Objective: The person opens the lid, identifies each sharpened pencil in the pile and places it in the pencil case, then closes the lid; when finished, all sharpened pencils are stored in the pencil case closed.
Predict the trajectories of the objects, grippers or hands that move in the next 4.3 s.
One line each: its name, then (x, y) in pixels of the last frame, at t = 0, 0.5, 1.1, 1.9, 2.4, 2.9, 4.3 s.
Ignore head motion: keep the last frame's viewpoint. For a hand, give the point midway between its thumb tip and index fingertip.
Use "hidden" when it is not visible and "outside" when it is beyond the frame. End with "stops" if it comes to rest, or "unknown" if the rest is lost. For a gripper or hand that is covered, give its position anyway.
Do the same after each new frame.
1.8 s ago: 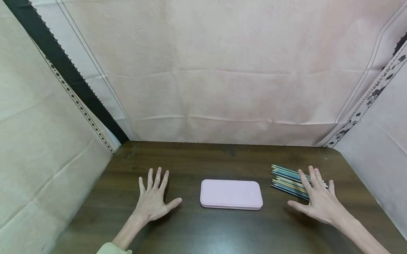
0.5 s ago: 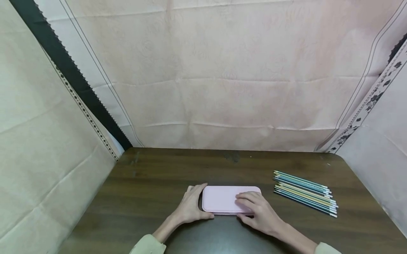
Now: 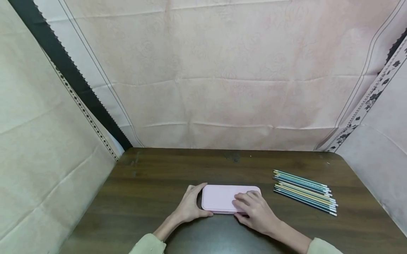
pink pencil case with hinged lid: (231, 199) (232, 199) (232, 199) (232, 197) (232, 191) (232, 188) (232, 187)
right hand: (232, 209) (232, 208) (232, 209) (244, 195) (256, 175) (257, 167) (301, 192)

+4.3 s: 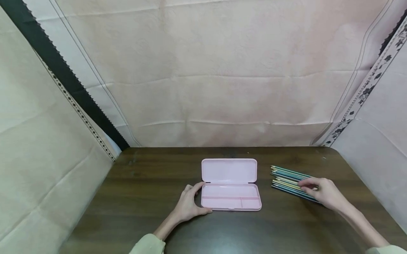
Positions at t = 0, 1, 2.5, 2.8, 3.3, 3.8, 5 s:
teal pencil: hidden (299, 193) (299, 194) (293, 192) (275, 190) (260, 191) (236, 193)
right hand: (298, 187) (315, 199) (312, 200) (306, 197) (290, 195) (271, 193) (247, 194)

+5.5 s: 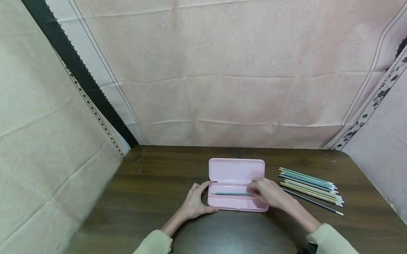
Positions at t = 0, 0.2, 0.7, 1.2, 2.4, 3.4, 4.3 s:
right hand: (248, 195) (247, 195) (247, 194) (285, 182) (326, 196) stops

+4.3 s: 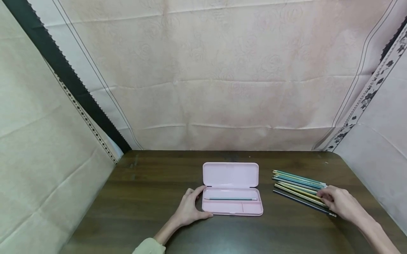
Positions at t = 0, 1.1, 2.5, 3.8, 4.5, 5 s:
yellow pencil: (304, 193) (292, 192) (268, 192) (237, 199) (231, 199) (231, 198)
right hand: (318, 199) (303, 196) (277, 194) (247, 200) (241, 200) (240, 200)

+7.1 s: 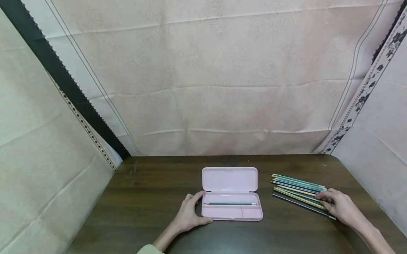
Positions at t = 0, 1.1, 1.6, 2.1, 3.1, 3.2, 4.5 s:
teal pencil: (301, 193) (300, 194) (293, 195) (283, 195) (260, 198) (257, 198) (237, 201)
right hand: (316, 201) (313, 200) (307, 200) (298, 200) (272, 201) (269, 201) (249, 202)

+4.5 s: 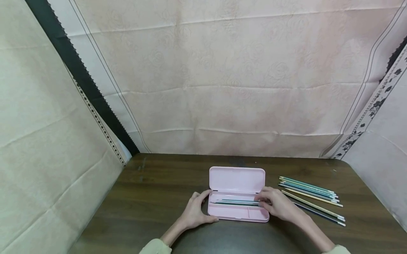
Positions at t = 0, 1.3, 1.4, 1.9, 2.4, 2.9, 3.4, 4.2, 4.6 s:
right hand: (256, 203) (252, 204) (256, 202) (295, 197) (312, 199) (320, 201) (324, 203) stops

